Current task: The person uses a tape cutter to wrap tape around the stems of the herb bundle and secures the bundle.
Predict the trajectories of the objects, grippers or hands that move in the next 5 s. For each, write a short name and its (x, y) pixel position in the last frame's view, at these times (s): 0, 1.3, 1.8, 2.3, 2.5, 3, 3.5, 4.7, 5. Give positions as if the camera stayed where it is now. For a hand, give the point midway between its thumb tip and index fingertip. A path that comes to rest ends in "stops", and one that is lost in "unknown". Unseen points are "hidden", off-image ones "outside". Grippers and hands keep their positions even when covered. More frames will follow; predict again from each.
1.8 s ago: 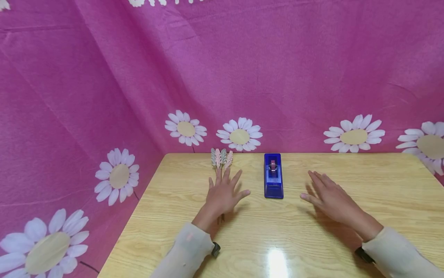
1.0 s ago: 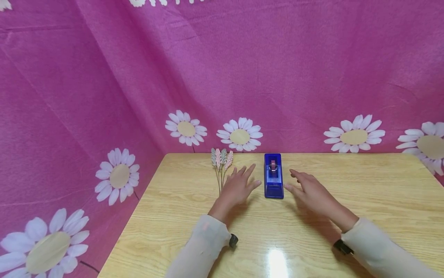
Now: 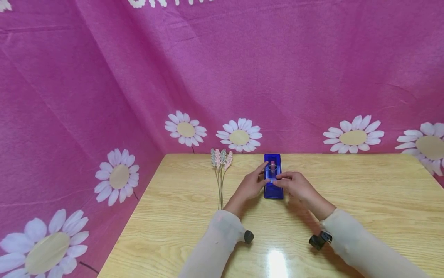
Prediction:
right hand: (275, 178) (273, 179) (273, 179) (273, 179) (274, 176) (273, 176) (273, 178) (273, 188) (274, 191)

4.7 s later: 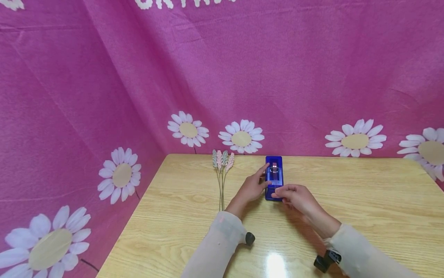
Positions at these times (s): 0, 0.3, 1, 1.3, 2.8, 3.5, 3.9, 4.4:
left hand: (271, 169) (271, 169) (271, 170) (270, 170) (242, 169) (226, 185) (227, 191) (224, 194)
right hand: (275, 189) (275, 193) (275, 199) (275, 201) stops

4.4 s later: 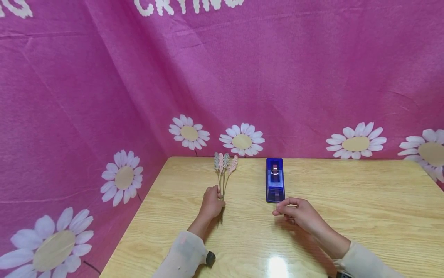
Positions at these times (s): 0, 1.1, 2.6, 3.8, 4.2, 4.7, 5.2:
bundle of pink and green herb sprigs: (224, 177) (226, 175) (236, 172) (259, 196) (281, 196) (314, 181) (311, 185)
left hand: (224, 197) (223, 191) (224, 186) (227, 191) (248, 188) (268, 180) (271, 183)
right hand: (276, 206) (274, 205) (276, 195) (278, 160) (273, 163) (271, 176) (273, 186)

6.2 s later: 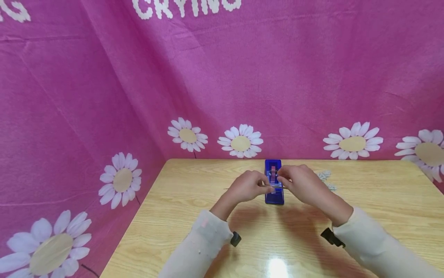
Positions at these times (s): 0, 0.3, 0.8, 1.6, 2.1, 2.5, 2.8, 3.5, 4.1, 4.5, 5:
bundle of pink and green herb sprigs: (321, 182) (319, 186) (321, 189) (324, 196) (322, 196) (322, 191) (323, 194) (327, 195) (324, 192) (323, 197) (322, 190)
left hand: (272, 189) (270, 191) (272, 190) (273, 194) stops
right hand: (276, 177) (273, 187) (274, 190) (275, 194) (275, 196) stops

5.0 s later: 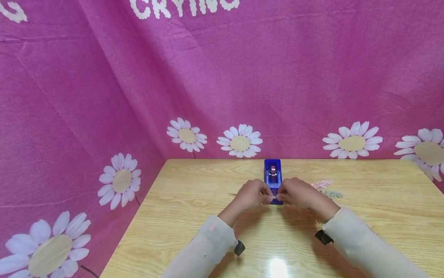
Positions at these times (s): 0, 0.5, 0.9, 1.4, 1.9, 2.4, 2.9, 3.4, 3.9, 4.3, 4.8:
bundle of pink and green herb sprigs: (321, 190) (322, 190) (321, 191) (321, 190) (321, 192) (298, 199) (298, 199) (297, 199) (296, 200) (296, 200) (294, 205)
right hand: (278, 197) (279, 197) (278, 196) (280, 196) (280, 188) (273, 169) stops

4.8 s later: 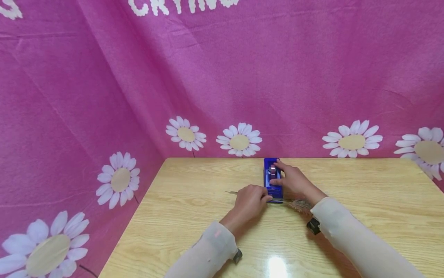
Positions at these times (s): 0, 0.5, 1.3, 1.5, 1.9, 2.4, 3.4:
bundle of pink and green herb sprigs: (293, 204) (294, 201) (293, 202) (292, 203) (287, 204) (276, 207) (235, 198)
left hand: (270, 195) (271, 194) (272, 198) (272, 198) (266, 200) (253, 204) (216, 201)

